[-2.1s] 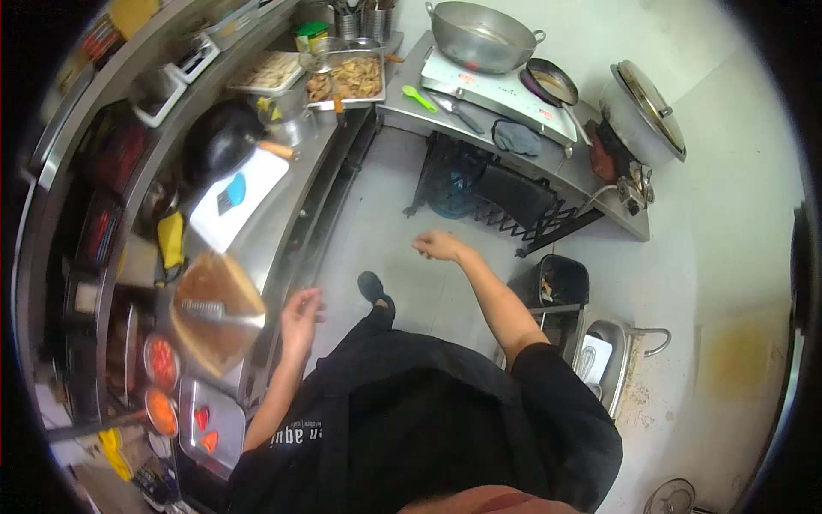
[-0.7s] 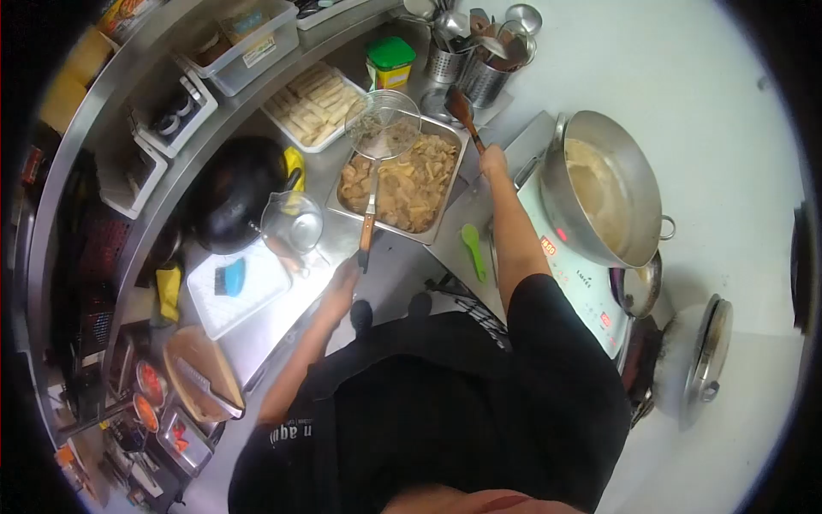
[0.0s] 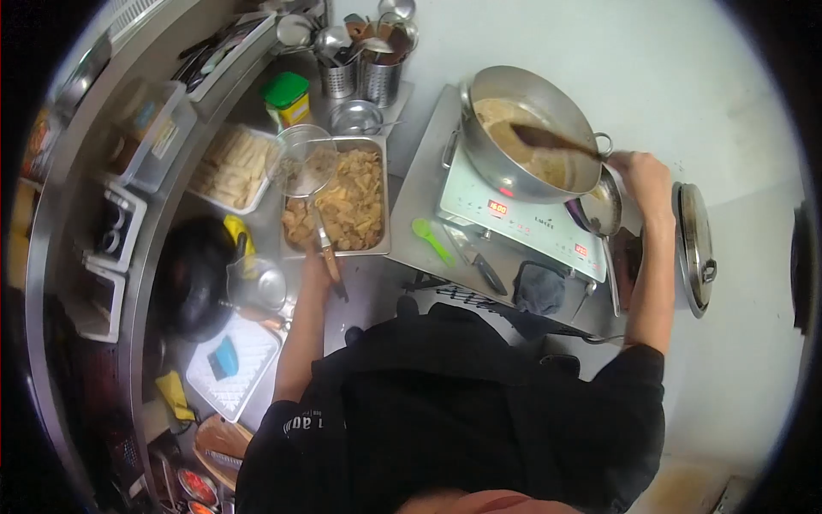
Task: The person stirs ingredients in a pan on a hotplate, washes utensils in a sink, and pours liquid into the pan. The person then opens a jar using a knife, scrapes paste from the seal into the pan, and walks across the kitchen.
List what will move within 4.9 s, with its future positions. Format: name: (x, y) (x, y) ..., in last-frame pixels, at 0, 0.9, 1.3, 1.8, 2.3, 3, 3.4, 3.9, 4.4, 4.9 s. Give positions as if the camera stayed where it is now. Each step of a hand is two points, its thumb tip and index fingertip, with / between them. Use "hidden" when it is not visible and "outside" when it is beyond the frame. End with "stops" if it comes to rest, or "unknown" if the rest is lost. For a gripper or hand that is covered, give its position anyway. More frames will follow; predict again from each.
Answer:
wooden spatula: (552, 139) (551, 133) (563, 183) (540, 135) (536, 156) (473, 163) (372, 131) (380, 123) hidden hidden
clear plastic measuring jug: (257, 285) (257, 285) (257, 285) (257, 285) (257, 285) (257, 285) (260, 295) (239, 299) (489, 281) (575, 442)
left hand: (310, 242)/(327, 240) (305, 249)/(319, 247) (308, 249)/(327, 248) (323, 284)/(330, 287) (330, 297)/(330, 298) (274, 339)/(291, 351) (253, 308)/(239, 313) (226, 329)/(205, 320) (454, 297)/(450, 261) (572, 442)/(580, 424)
right hand: (619, 154)/(618, 150) (586, 140)/(586, 144) (584, 184)/(589, 184) (571, 134)/(573, 138) (578, 169)/(582, 168) (493, 173)/(483, 159) (366, 141)/(362, 145) (348, 156)/(354, 159) (503, 332)/(478, 336) (569, 462)/(558, 465)

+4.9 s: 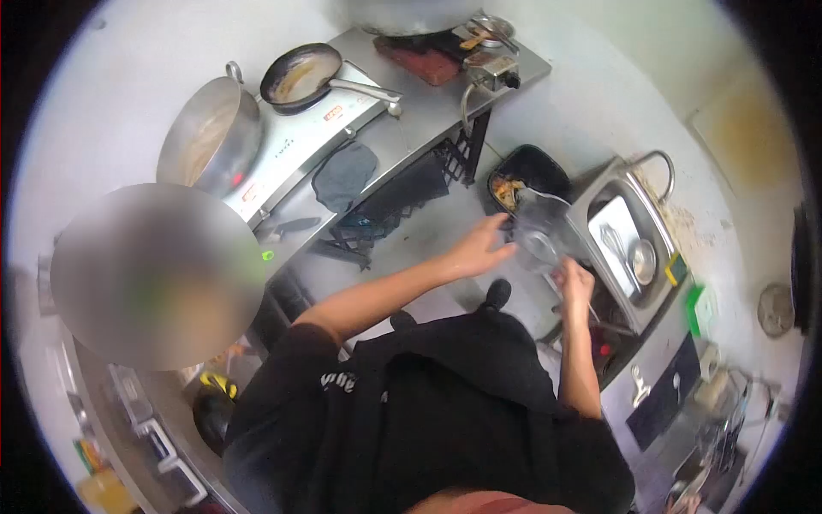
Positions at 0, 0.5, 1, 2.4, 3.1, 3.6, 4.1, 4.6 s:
clear plastic measuring jug: (542, 231) (631, 239) (646, 227) (647, 226) (647, 226) (642, 224) (639, 222) (636, 220)
left hand: (511, 247)/(503, 216) (641, 196)/(645, 185) (653, 188)/(650, 174) (641, 184)/(641, 183) stops
right hand: (566, 258)/(558, 274) (645, 252)/(638, 259) (648, 244)/(639, 254) (650, 239)/(637, 248) (649, 240)/(637, 249) (642, 239)/(632, 246) (639, 238)/(628, 245) (636, 235)/(625, 241)

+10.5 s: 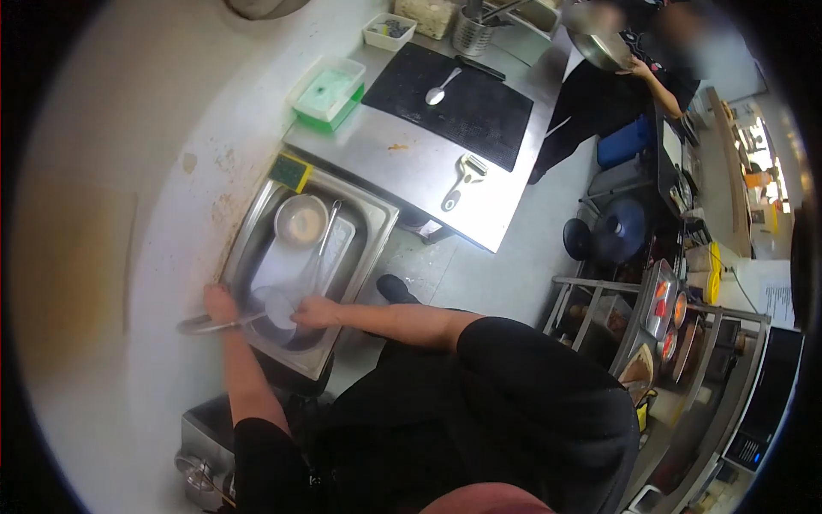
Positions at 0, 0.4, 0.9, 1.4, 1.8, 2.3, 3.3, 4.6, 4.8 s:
clear plastic measuring jug: (274, 314) (275, 312) (276, 315) (277, 319) (278, 320) (280, 316) (271, 321) (274, 336) (272, 339)
left hand: (222, 286)/(222, 288) (227, 286)/(221, 290) (224, 287)/(221, 290) (223, 285)/(220, 289) (223, 286)/(218, 288) (220, 284)/(216, 286) (292, 411)/(288, 398) outside outside
right hand: (291, 316)/(304, 323) (293, 319)/(304, 323) (294, 320)/(306, 327) (295, 323)/(306, 329) (295, 321)/(307, 325) (295, 319)/(308, 324) (294, 316)/(305, 321) (299, 332)/(308, 337) (302, 332)/(311, 338)

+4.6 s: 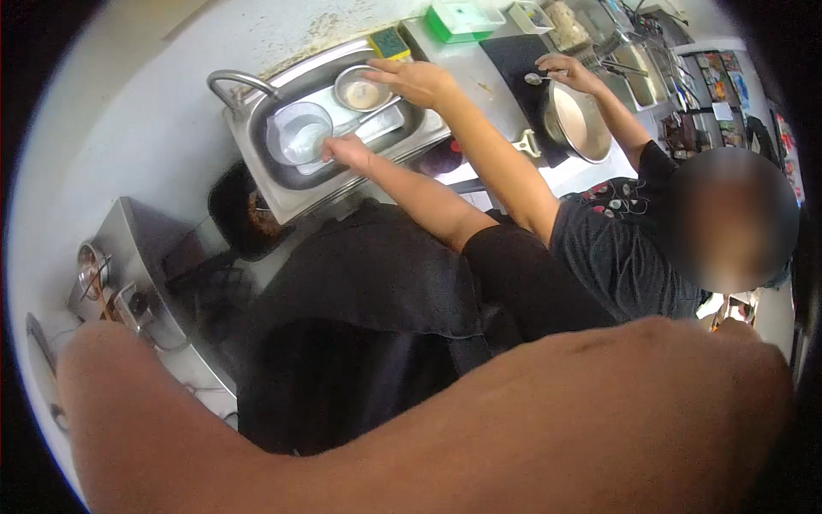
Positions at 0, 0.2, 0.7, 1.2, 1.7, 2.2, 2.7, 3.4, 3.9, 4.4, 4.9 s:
clear plastic measuring jug: (302, 134) (297, 136) (282, 147) (291, 184) (211, 334) (207, 497) outside outside outside outside outside
left hand: outside/(583, 500) outside/(547, 497) (290, 287)/(271, 274) (328, 401)/(322, 401) (344, 415)/(340, 415) (379, 430)/(376, 430) (444, 387)/(441, 387) (438, 414)/(434, 412) (455, 375)/(457, 370) (442, 387)/(444, 381) (465, 420)/(460, 414)
right hand: (328, 144)/(328, 156) (330, 146)/(331, 159) (301, 141)/(311, 151) (318, 152)/(323, 159) (219, 282)/(244, 284) (162, 482)/(168, 475) outside outside outside outside outside

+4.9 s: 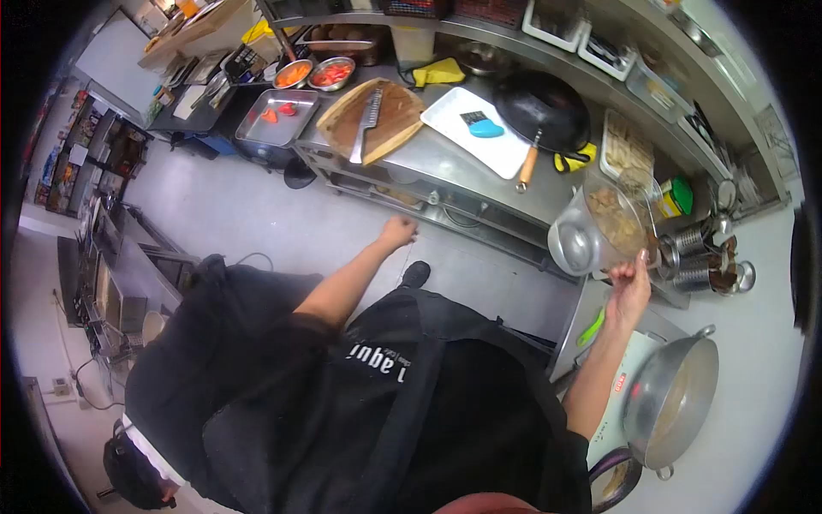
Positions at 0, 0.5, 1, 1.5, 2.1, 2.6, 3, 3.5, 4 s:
clear plastic measuring jug: (600, 231) (547, 181) (548, 170) stops
white tray with blue crinkle cutter: (475, 131) (475, 131) (475, 131) (470, 126) (423, 110) (391, 99) (372, 76) stops
steel kitchen knife: (367, 122) (367, 122) (365, 117) (354, 109) (333, 108) (332, 99) stops
left hand: (415, 223)/(415, 232) (411, 152)/(412, 149) (357, 130)/(352, 123) (344, 128)/(343, 121) (345, 132)/(333, 124) (362, 143)/(351, 129) (202, 71)/(224, 65) (71, 173)/(83, 184) (91, 172)/(104, 158)
right hand: (646, 254)/(633, 264) (567, 195)/(553, 197) (556, 194)/(549, 196) (480, 172)/(483, 154) (418, 146)/(420, 141) (389, 142)/(387, 125) (462, 134)/(478, 124) (432, 137)/(438, 130) (468, 163)/(466, 166)

